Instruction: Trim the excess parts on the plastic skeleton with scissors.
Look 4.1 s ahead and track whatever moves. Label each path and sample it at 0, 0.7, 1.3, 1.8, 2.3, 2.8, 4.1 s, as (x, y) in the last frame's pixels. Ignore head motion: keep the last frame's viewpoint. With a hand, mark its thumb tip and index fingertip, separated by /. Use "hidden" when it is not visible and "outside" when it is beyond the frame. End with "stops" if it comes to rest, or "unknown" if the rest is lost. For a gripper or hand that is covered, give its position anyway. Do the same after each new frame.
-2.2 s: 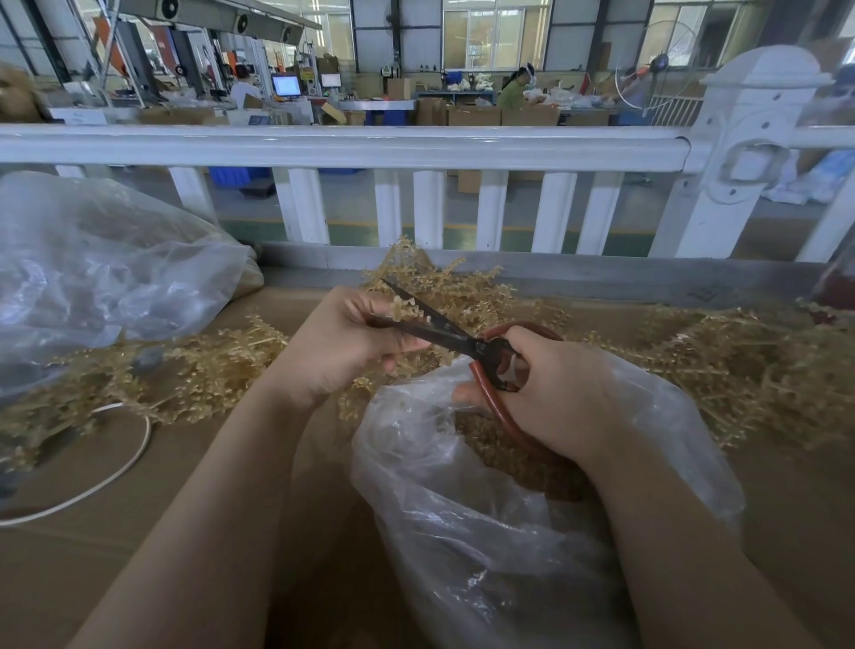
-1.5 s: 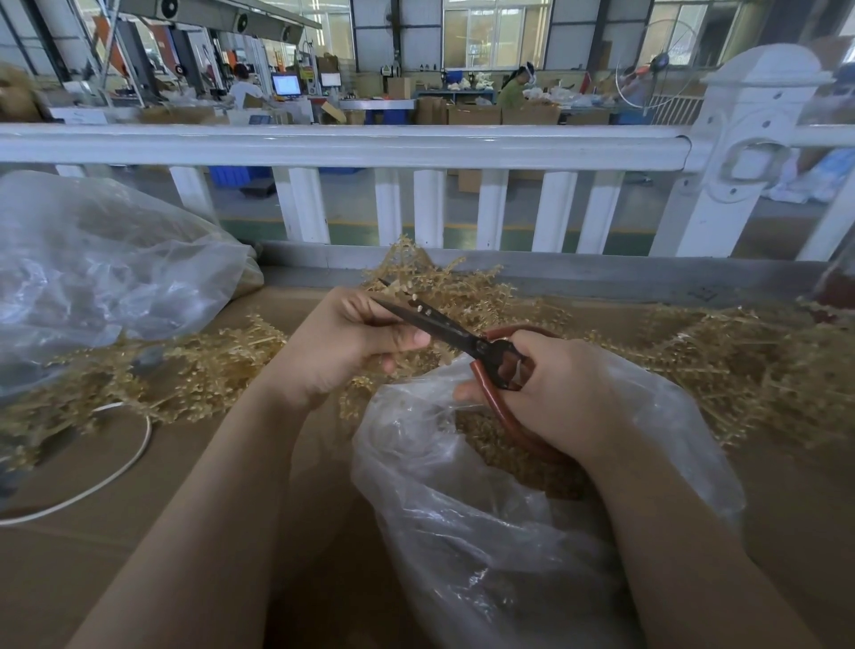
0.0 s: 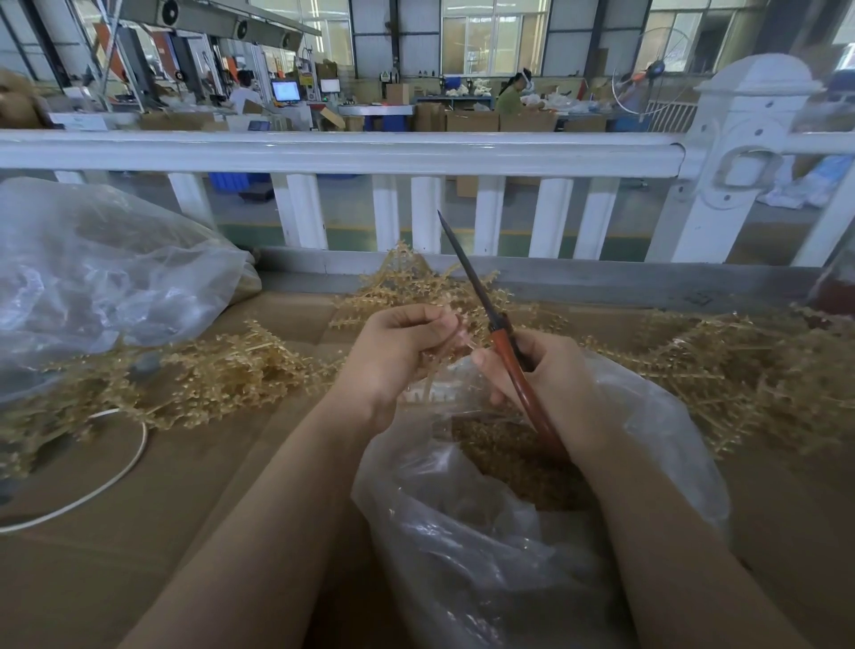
left hand: (453, 321)/(463, 331) (437, 301)/(447, 310) (437, 307)/(452, 303) (437, 314)/(448, 307) (439, 309)/(453, 309) (442, 312)/(452, 310) (434, 300)/(457, 316)
right hand: (466, 351)/(481, 375) (467, 361)/(491, 362) (463, 364)/(500, 361) (458, 372)/(498, 362) (468, 373)/(509, 373) (465, 370)/(510, 376) (462, 369)/(505, 371)

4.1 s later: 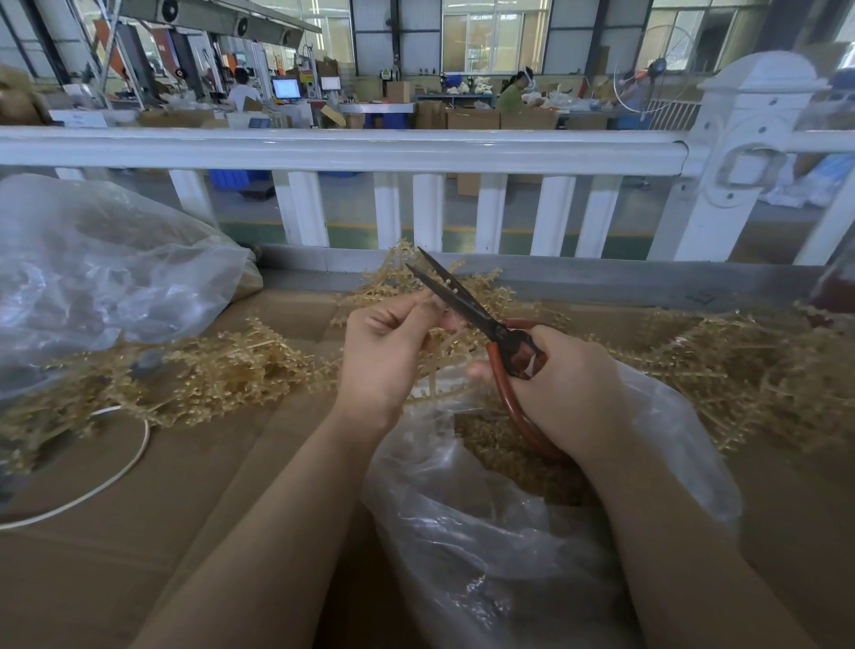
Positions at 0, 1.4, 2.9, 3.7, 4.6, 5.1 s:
red-handled scissors: (498, 333) (507, 325) (572, 289) (571, 286) (494, 336) (495, 335)
golden plastic branch skeleton: (436, 340) (438, 340) (474, 333) (460, 302) (414, 285) (412, 283)
left hand: (437, 298)/(460, 313) (421, 298)/(440, 310) (458, 348)/(438, 300) (464, 308)/(464, 310) (435, 307)/(435, 296) (435, 302)/(436, 292)
right hand: (465, 366)/(507, 369) (477, 346)/(498, 366) (522, 312)/(520, 328) (536, 299)/(523, 338) (458, 362)/(502, 346) (467, 363)/(505, 356)

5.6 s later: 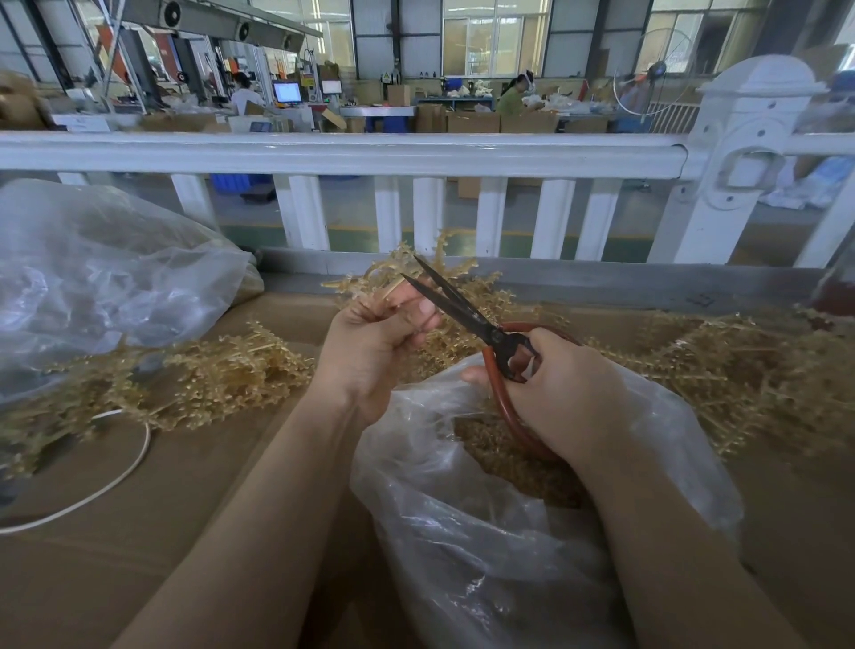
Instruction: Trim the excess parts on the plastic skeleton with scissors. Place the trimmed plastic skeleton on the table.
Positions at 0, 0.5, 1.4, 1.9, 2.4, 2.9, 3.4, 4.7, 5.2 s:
red-handled scissors: (496, 339) (495, 338) (496, 338) (491, 335) (512, 312) (505, 321) (495, 334) stops
golden plastic branch skeleton: (409, 284) (410, 286) (413, 289) (419, 294) (458, 322) (438, 293) (423, 291) (416, 288) (424, 298)
left hand: (433, 308)/(433, 297) (436, 313)/(438, 300) (440, 319)/(443, 301) (445, 325)/(443, 310) (486, 349)/(483, 336) (448, 310)/(452, 302) (442, 308)/(441, 306) (435, 306)/(435, 291) (441, 319)/(442, 316)
right hand: (462, 368)/(507, 363) (463, 368)/(507, 361) (468, 370)/(506, 362) (463, 368)/(504, 370) (483, 348)/(493, 357) (468, 348)/(497, 348) (457, 362)/(508, 345) (465, 368)/(507, 361) (463, 365)/(510, 350)

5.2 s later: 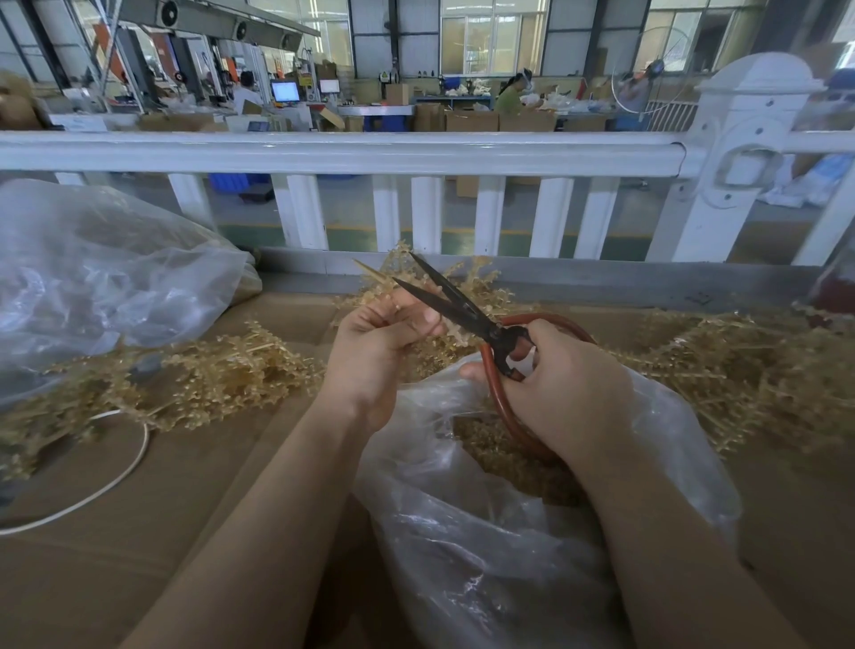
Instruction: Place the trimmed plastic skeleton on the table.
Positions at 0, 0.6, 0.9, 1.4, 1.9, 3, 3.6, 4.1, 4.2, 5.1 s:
red-handled scissors: (496, 336) (498, 335) (496, 334) (494, 336) (496, 333) (496, 335) (495, 336) (495, 335) (493, 333) (553, 293)
golden plastic branch skeleton: (423, 297) (424, 294) (414, 286) (423, 286) (427, 288) (421, 289) (422, 289) (425, 289) (426, 290) (494, 322)
left hand: (440, 318)/(441, 315) (444, 317)/(441, 314) (417, 290)/(428, 294) (426, 307)/(432, 304) (437, 304)/(441, 303) (436, 310)/(437, 304) (434, 312)/(438, 301) (434, 307)/(430, 310) (429, 307)/(424, 309) (493, 362)/(501, 358)
right hand: (463, 364)/(510, 349) (469, 361)/(514, 363) (466, 364)/(509, 369) (470, 363)/(507, 354) (474, 357)/(511, 353) (467, 360)/(507, 361) (467, 365)/(513, 371) (467, 363)/(513, 371) (467, 363)/(511, 369) (507, 319)/(508, 340)

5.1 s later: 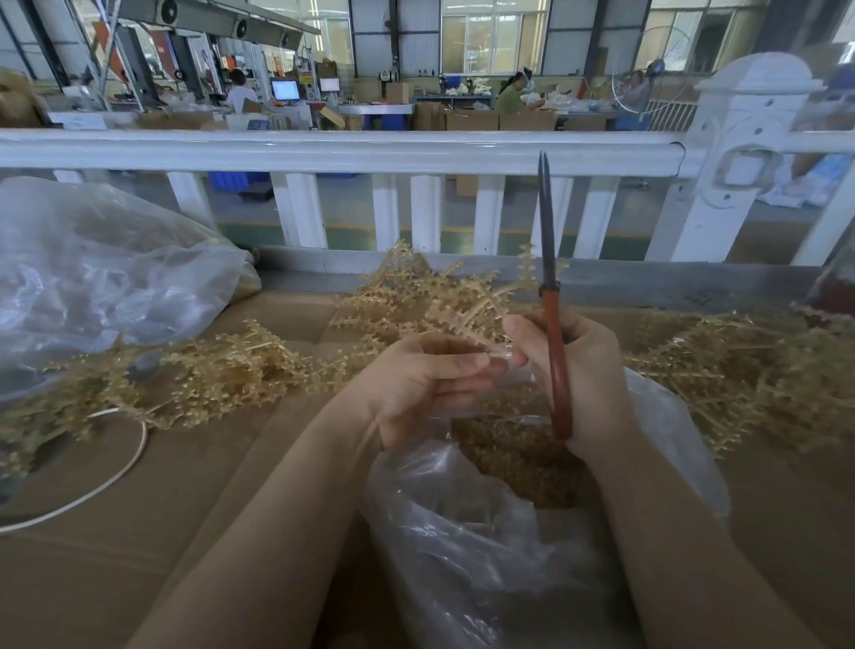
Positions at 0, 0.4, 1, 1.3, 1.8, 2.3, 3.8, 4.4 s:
red-handled scissors: (550, 292) (548, 293) (502, 326) (496, 336) (493, 336) (494, 334) (492, 339) (487, 372)
golden plastic branch skeleton: (492, 321) (490, 317) (452, 296) (439, 290) (433, 286) (429, 288) (439, 301) (441, 340)
left hand: (491, 361)/(499, 357) (486, 339)/(486, 341) (443, 306)/(445, 302) (437, 309)/(444, 302) (436, 308)/(442, 299) (436, 309)/(445, 297) (449, 321)/(450, 322) (453, 363)/(431, 382)
right hand: (505, 318)/(506, 339) (504, 321)/(509, 338) (464, 356)/(515, 343) (462, 362)/(512, 345) (458, 366)/(518, 363) (463, 368)/(523, 365) (465, 360)/(514, 357) (482, 388)/(509, 394)

